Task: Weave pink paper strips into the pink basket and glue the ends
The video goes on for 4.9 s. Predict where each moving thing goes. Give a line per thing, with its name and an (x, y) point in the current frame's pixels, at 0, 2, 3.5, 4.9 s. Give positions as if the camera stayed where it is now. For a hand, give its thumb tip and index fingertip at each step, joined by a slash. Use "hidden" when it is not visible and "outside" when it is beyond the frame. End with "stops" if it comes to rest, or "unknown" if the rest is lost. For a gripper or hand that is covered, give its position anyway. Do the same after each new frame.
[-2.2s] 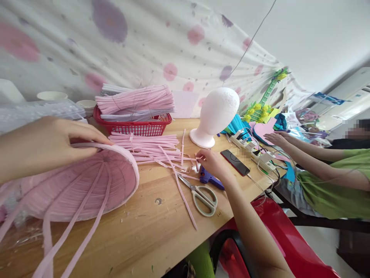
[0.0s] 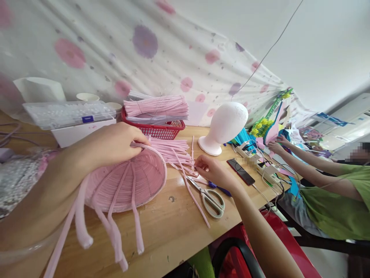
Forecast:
pink woven basket: (124, 179) (139, 182) (143, 180) (143, 181)
left hand: (138, 147)/(148, 149) (158, 154)/(171, 156) stops
right hand: (197, 168)/(196, 170) (150, 176)/(141, 176) (147, 176)/(141, 181) unknown

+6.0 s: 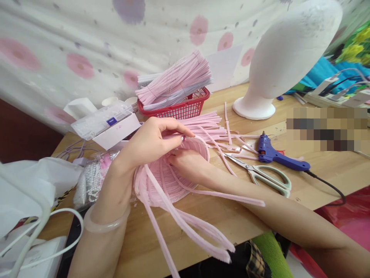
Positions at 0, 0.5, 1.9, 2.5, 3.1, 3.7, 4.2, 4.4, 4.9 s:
right hand: (172, 157)/(170, 162) (174, 157)/(171, 161) (180, 168)/(179, 173) (192, 176)/(188, 175) (223, 183)/(217, 184) (200, 192)/(195, 189) (196, 190)/(186, 195) (195, 191)/(185, 197) (196, 207)/(184, 206)

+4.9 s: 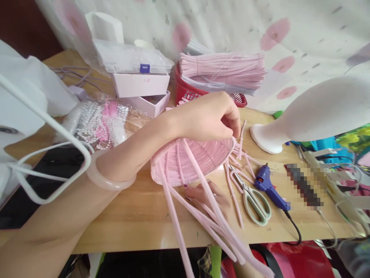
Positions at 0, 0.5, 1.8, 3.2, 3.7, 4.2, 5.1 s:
pink woven basket: (192, 157) (192, 156) (192, 157) (192, 158) (188, 155) (182, 148) (179, 141)
left hand: (223, 132)/(235, 141) (222, 133)/(236, 141) (221, 134)/(236, 143) (223, 133)/(237, 143) (215, 126)/(231, 131) (221, 71)/(233, 70) (144, 170)/(152, 153)
right hand: (195, 201)/(182, 194) (193, 193)/(185, 183) (196, 200)/(185, 195) (202, 186)/(197, 178) (317, 202)/(317, 203) (215, 231)/(205, 197) (218, 198)/(206, 195)

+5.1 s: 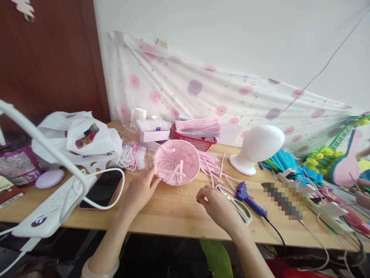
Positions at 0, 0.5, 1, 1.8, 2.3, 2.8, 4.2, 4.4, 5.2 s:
left hand: (157, 178)/(162, 169) (159, 182)/(165, 181) (166, 183)/(167, 183) (174, 250)/(171, 253) (171, 195)/(169, 199) (180, 202)/(177, 210) (180, 192)/(178, 199) unknown
right hand: (205, 198)/(198, 199) (187, 216)/(181, 213) (174, 205)/(173, 207) (176, 208)/(174, 206) (182, 199)/(183, 205) (185, 202)/(180, 207) (196, 209)/(192, 218) (193, 216)/(190, 227) (218, 210)/(206, 197)

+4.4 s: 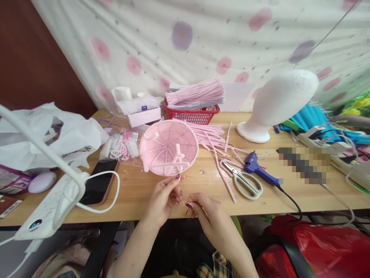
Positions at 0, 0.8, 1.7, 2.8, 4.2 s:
right hand: (193, 200)/(190, 211) (217, 198)/(203, 183) (269, 185)/(256, 177) (239, 166)/(230, 161) (253, 160)/(238, 156)

